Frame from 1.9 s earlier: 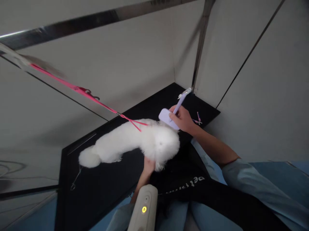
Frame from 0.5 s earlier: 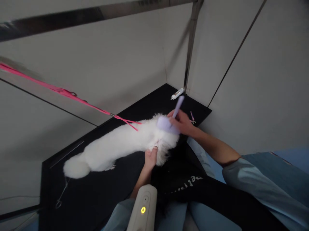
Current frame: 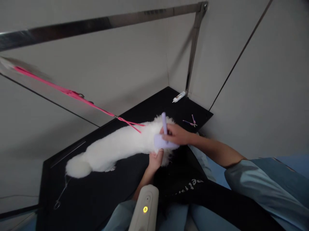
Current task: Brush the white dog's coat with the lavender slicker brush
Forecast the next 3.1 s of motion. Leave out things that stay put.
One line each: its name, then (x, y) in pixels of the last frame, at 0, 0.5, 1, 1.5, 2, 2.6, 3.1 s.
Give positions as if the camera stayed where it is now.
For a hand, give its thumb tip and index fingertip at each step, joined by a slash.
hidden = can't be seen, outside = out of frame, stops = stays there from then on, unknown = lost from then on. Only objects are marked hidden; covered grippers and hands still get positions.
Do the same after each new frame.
lavender slicker brush: (166, 137) (162, 127) (172, 108) (169, 128) (172, 136) (173, 123) (158, 150)
fluffy white dog: (126, 142) (126, 142) (126, 142) (124, 143) (127, 141) (123, 142) (121, 147)
right hand: (165, 129)/(165, 126) (161, 124)/(162, 121) (166, 115)/(167, 114) (169, 126)/(169, 124) (175, 128)/(176, 124) (176, 116)/(176, 114) (156, 139)/(155, 135)

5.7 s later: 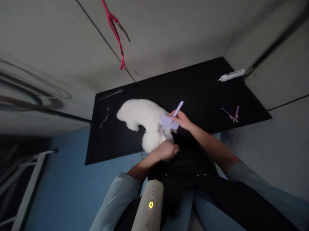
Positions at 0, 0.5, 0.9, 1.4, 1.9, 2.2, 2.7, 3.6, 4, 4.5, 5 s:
lavender slicker brush: (171, 119) (164, 142) (171, 129) (160, 136) (157, 146) (157, 146) (163, 129) (173, 122) (162, 136) (164, 138) (184, 115)
fluffy white dog: (147, 117) (147, 123) (146, 124) (146, 122) (147, 122) (146, 123) (147, 121) (150, 122) (148, 122) (148, 122) (150, 124)
left hand: (177, 151)/(175, 155) (168, 159)/(167, 164) (154, 149)/(156, 146) (154, 150)/(144, 143) (151, 149)/(146, 146) (154, 151)/(146, 147) (156, 152)/(146, 147) (169, 149)/(171, 147) (174, 150)/(176, 146) (170, 151)/(171, 153) (150, 148)/(150, 152)
right hand: (173, 115)/(176, 113) (165, 133)/(166, 130) (171, 129)/(172, 127) (160, 136)/(162, 132) (158, 138)/(160, 133) (156, 139)/(158, 135) (161, 133)/(163, 129) (171, 119)/(173, 119) (158, 131)/(160, 129) (163, 130)/(164, 127) (180, 116)/(182, 115)

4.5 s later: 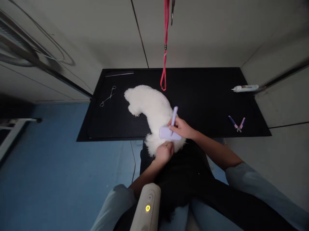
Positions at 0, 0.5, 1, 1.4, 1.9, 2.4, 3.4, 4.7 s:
lavender slicker brush: (171, 130) (191, 113) (178, 126) (168, 129) (161, 140) (169, 138) (168, 138) (165, 138)
left hand: (171, 145)/(171, 147) (152, 138)/(150, 142) (166, 144)/(167, 142) (154, 141)/(151, 135) (154, 143)/(149, 135) (155, 144)/(151, 137) (151, 143)/(148, 138) (147, 147)/(142, 137)
right hand: (171, 122)/(172, 119) (188, 113)/(189, 113) (178, 127)/(180, 123) (168, 132)/(170, 128) (165, 138)/(167, 134) (167, 140)/(169, 136) (166, 140)/(169, 136) (163, 140)/(166, 137)

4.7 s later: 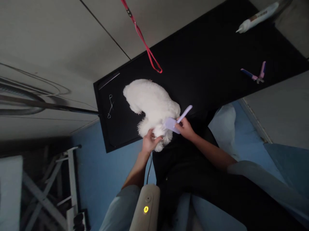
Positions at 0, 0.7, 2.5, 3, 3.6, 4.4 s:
lavender slicker brush: (175, 123) (172, 130) (175, 126) (179, 118) (181, 117) (180, 131)
right hand: (174, 126)/(176, 121) (173, 131)/(175, 127) (173, 129)/(175, 123) (176, 124)/(178, 119) (177, 125)/(180, 120) (178, 133)/(181, 129)

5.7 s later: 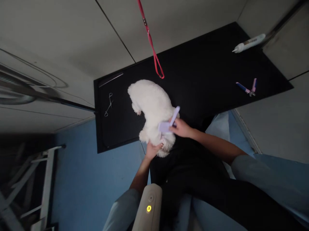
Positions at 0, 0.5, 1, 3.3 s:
lavender slicker brush: (168, 125) (166, 133) (173, 130) (178, 116)
left hand: (163, 143)/(158, 137) (166, 142)/(163, 139) (169, 141)/(163, 136) unknown
right hand: (170, 127)/(170, 122) (168, 126)/(169, 121) (173, 127)/(174, 129) (176, 124)/(177, 120)

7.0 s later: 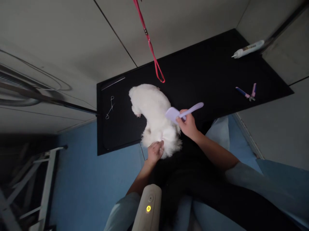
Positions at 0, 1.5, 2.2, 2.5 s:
lavender slicker brush: (178, 115) (165, 120) (178, 128) (176, 125)
left hand: (161, 145)/(163, 144) (176, 149)/(178, 143) (167, 144)/(167, 141) (172, 146)/(175, 140)
right hand: (172, 124)/(174, 119) (165, 129)/(167, 126) (179, 125)/(181, 123) (177, 122)/(179, 119)

